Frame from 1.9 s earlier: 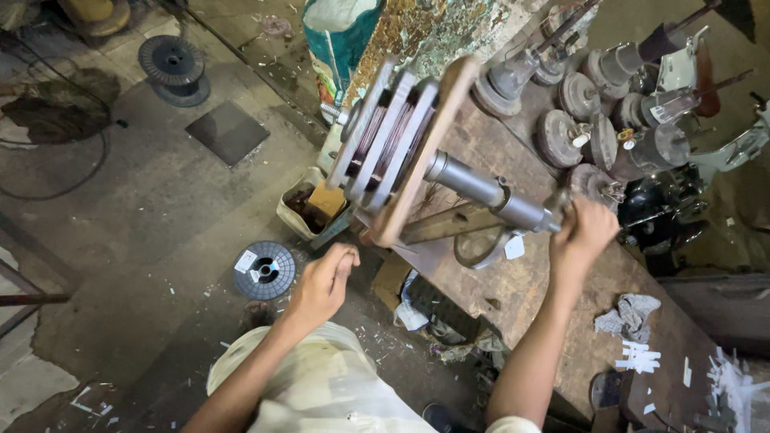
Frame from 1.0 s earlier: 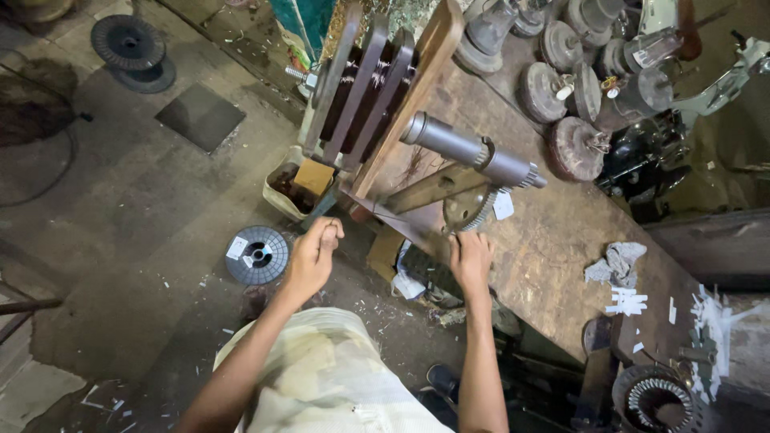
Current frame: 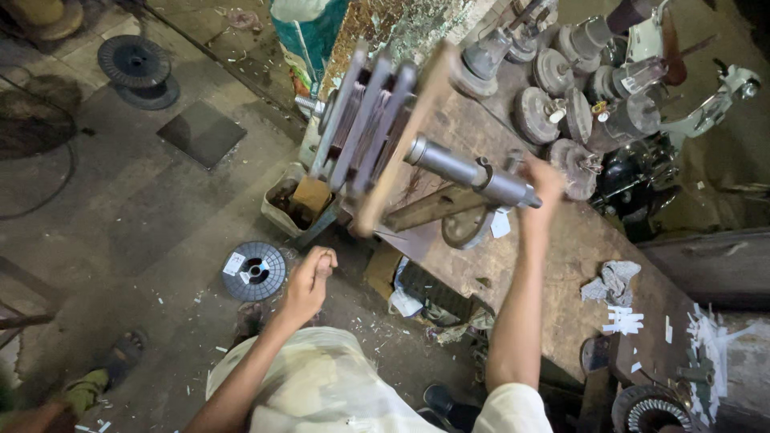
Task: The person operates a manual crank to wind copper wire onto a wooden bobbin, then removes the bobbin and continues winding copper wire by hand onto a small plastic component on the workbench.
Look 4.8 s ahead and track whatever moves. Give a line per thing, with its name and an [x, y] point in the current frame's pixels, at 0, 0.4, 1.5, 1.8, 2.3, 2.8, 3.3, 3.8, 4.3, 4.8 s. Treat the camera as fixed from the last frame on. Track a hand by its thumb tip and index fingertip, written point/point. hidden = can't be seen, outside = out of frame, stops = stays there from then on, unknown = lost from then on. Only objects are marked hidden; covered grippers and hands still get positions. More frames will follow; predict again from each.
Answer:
metal crank handle: [515, 162] [465, 274] [473, 241] [541, 157] [536, 157] [524, 152] [522, 173] [495, 202] [465, 237] [466, 268]
left hand: [330, 261]/[332, 263] [327, 259]/[330, 260] [325, 266]/[327, 264] [325, 268]/[327, 268] [322, 269]/[324, 269] [320, 268]/[323, 268] [319, 276]/[322, 275] [320, 273]/[323, 271] [316, 268]/[319, 266] [317, 268]/[320, 264]
right hand: [523, 179]/[522, 170] [472, 292]/[474, 280] [477, 232]/[474, 223] [547, 185]/[545, 180] [529, 188]/[529, 177] [533, 183]/[535, 174] [507, 187]/[510, 171] [486, 192]/[485, 184] [482, 222]/[480, 218] [486, 266]/[483, 254]

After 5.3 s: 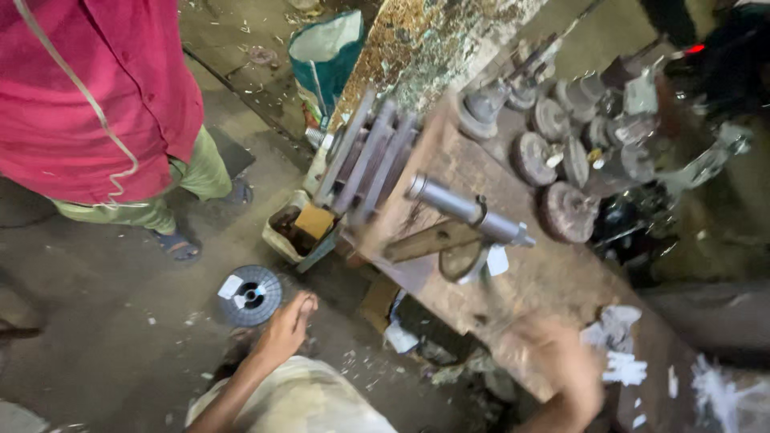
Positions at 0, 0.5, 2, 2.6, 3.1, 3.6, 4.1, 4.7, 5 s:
wooden bobbin wound with copper wire: [383, 162] [363, 166] [379, 168] [381, 171] [369, 161] [383, 160] [386, 167] [386, 159] [388, 156]
metal crank handle: [500, 319] [547, 250] [473, 277] [529, 306] [548, 243] [549, 236] [532, 289] [456, 287] [454, 282]
left hand: [310, 303]/[313, 299] [310, 304]/[314, 304] [312, 304]/[315, 301] [310, 307]/[315, 300] [312, 303]/[315, 301] [311, 305]/[315, 301] [313, 297]/[316, 297] [332, 270]/[335, 270] [341, 257]/[347, 256]
right hand: [501, 313]/[500, 293] [528, 277]/[528, 264] [487, 260]/[483, 247] [521, 301]/[523, 282] [537, 272]/[541, 254] [555, 263]/[553, 252] [553, 306]/[553, 306] [454, 288]/[453, 277] [452, 287]/[453, 280]

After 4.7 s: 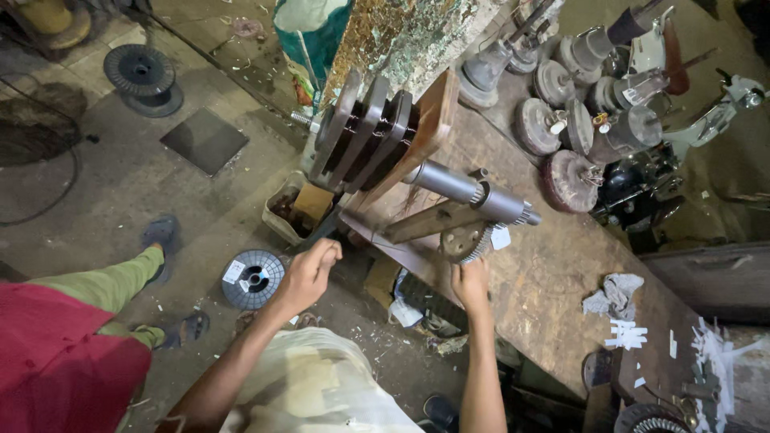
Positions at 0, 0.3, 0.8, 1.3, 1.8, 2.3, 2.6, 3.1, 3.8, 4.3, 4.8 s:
wooden bobbin wound with copper wire: [380, 135] [382, 131] [362, 139] [391, 136] [396, 139] [398, 151] [411, 161] [423, 158] [383, 122] [380, 120] [360, 149]
metal crank handle: [458, 262] [455, 258] [468, 246] stops
small steel hex nut: [314, 126] [314, 126] [314, 126] [314, 126] [314, 126] [321, 138] [331, 136] stops
left hand: [333, 253]/[335, 253] [341, 239]/[346, 238] [323, 253]/[329, 248] [329, 244]/[337, 244] [319, 251]/[322, 238] [306, 149]/[316, 118] [322, 110]/[329, 99] [297, 120]/[301, 105] [280, 138]/[281, 123] [206, 100]/[211, 94] [121, 24]/[126, 2]
right hand: [456, 263]/[455, 252] [454, 262]/[455, 256] [460, 279]/[464, 264] [377, 157]/[470, 108] [383, 168]/[445, 107] [376, 187]/[385, 179] [381, 192]/[388, 192] [382, 190]/[396, 182] [338, 171]/[380, 129] [345, 166]/[419, 139] [336, 174]/[370, 122]

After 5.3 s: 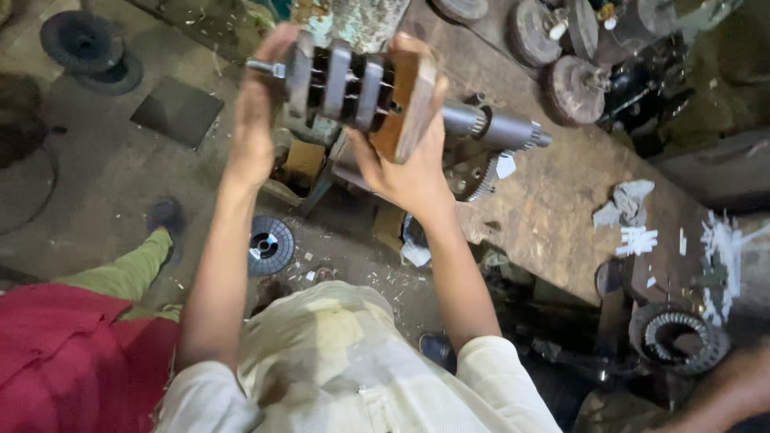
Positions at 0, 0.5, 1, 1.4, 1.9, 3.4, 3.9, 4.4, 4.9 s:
wooden bobbin wound with copper wire: [359, 90] [319, 55] [336, 52] [322, 40] [370, 67] [370, 33] [371, 39] [372, 29] [366, 30]
metal crank handle: hidden [501, 164] [496, 114] [566, 138] [484, 222] hidden hidden hidden hidden
small steel hex nut: [279, 71] hidden hidden hidden hidden [288, 58] [284, 58] [277, 52] [271, 56]
left hand: [242, 83]/[276, 30] [265, 28]/[300, 22] [289, 5]/[313, 7] [265, 3]/outside [290, 26]/[321, 20] [238, 51]/[256, 8] [230, 11]/outside [236, 35]/[251, 8] [266, 65]/[255, 38]
right hand: [347, 124]/[384, 61] [516, 191]/[498, 181] [566, 108]/[539, 113] [640, 128]/[606, 157] [489, 242]/[467, 244] [328, 142]/[292, 72] [322, 139]/[290, 75] [319, 135]/[290, 73] [320, 134]/[287, 62]

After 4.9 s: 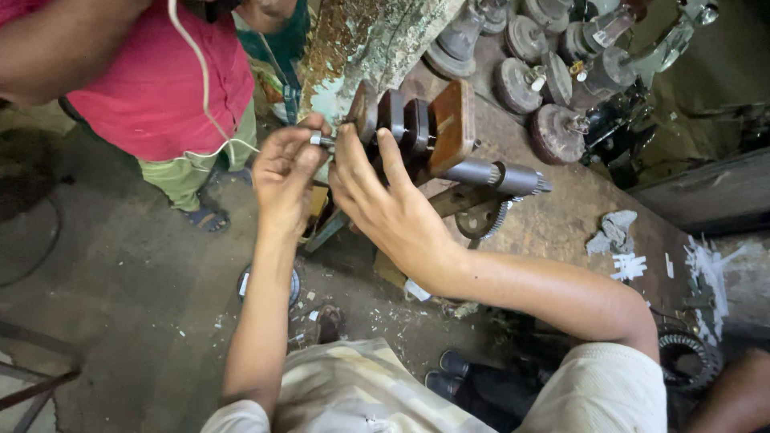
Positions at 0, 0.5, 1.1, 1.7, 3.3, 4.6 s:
left hand: [313, 146]/[303, 124] [315, 136]/[309, 122] [286, 103]/[282, 119] [364, 241]/[355, 227] [242, 199]/[255, 244] [325, 170]/[329, 114]
right hand: [366, 208]/[342, 151] [364, 210]/[346, 157] [365, 207]/[344, 152] [374, 206]/[337, 152] [368, 217]/[344, 165] [367, 233]/[347, 165]

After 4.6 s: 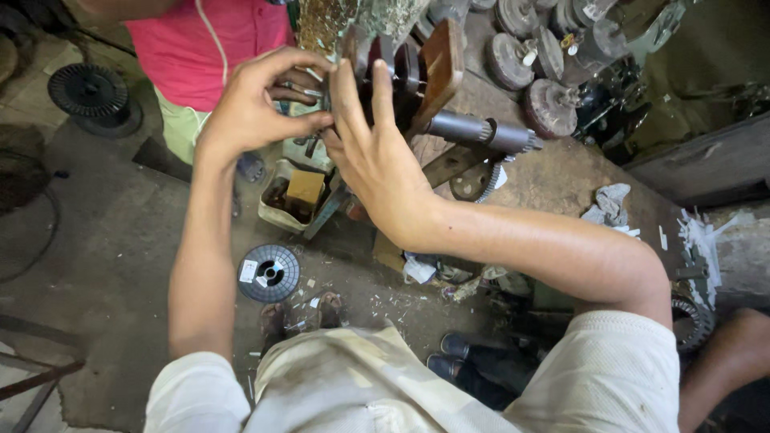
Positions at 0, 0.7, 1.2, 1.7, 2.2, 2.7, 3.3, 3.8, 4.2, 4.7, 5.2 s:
wooden bobbin wound with copper wire: [403, 72] [403, 72] [397, 81] [389, 70] [390, 82] [202, 163] [366, 288] [453, 305] [517, 282] [528, 264] [551, 216]
metal crank handle: hidden hidden [484, 206] [484, 206] [484, 206] [484, 206] [484, 206] [484, 206] [484, 206] [498, 222] [505, 219]
dark round metal spacer: [327, 99] [378, 262] hidden hidden hidden [417, 161] [417, 161] [417, 161] hidden hidden hidden
left hand: [321, 125]/[322, 67] [375, 274]/[379, 243] [397, 244]/[401, 215] [311, 71]/[341, 65] [333, 64]/[379, 68] [182, 190]/[174, 149] [349, 294]/[362, 277] [462, 323]/[450, 308] [519, 286]/[506, 269] [490, 245]/[477, 247] [532, 214]/[513, 205]
right hand: [364, 184]/[341, 117] [357, 163]/[330, 107] [361, 165]/[333, 104] [333, 160]/[338, 113] [340, 121]/[447, 95] [191, 210]/[274, 122] [407, 329]/[424, 285] [467, 308]/[439, 258] [534, 288]/[497, 251] [553, 266]/[521, 254] [576, 218]/[542, 209]

